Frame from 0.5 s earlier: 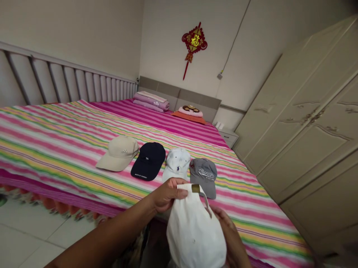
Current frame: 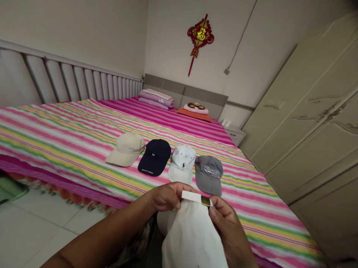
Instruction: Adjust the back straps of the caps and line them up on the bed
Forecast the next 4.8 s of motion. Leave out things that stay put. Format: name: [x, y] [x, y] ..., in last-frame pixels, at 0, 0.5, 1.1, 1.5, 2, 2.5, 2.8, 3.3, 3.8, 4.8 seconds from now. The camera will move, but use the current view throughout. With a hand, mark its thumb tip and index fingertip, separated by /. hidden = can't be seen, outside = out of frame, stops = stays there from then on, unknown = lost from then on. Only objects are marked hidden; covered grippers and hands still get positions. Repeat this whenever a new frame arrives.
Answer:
white CK baseball cap: [193, 234] [185, 236] [179, 235] [172, 232] [177, 213] [135, 183] [81, 156] [95, 137] [104, 128] [114, 142]
beige baseball cap: [126, 149] [126, 149] [126, 149] [126, 149] [126, 149] [126, 149] [126, 149] [129, 144] [126, 151] [135, 152]
left hand: [181, 211]/[197, 200] [194, 203]/[194, 203] [183, 191]/[184, 193] [185, 190]/[181, 191] [140, 218]/[150, 209] [96, 200]/[98, 191] [87, 183]/[90, 174] [94, 161]/[100, 152] [92, 145]/[98, 139] [98, 151]/[100, 150]
right hand: [208, 207]/[209, 211] [199, 209]/[203, 216] [205, 200]/[207, 210] [188, 204]/[185, 203] [194, 181]/[194, 176] [173, 177]/[171, 178] [135, 172]/[130, 177] [130, 158]/[128, 159] [129, 165]/[126, 167] [141, 165]/[140, 165]

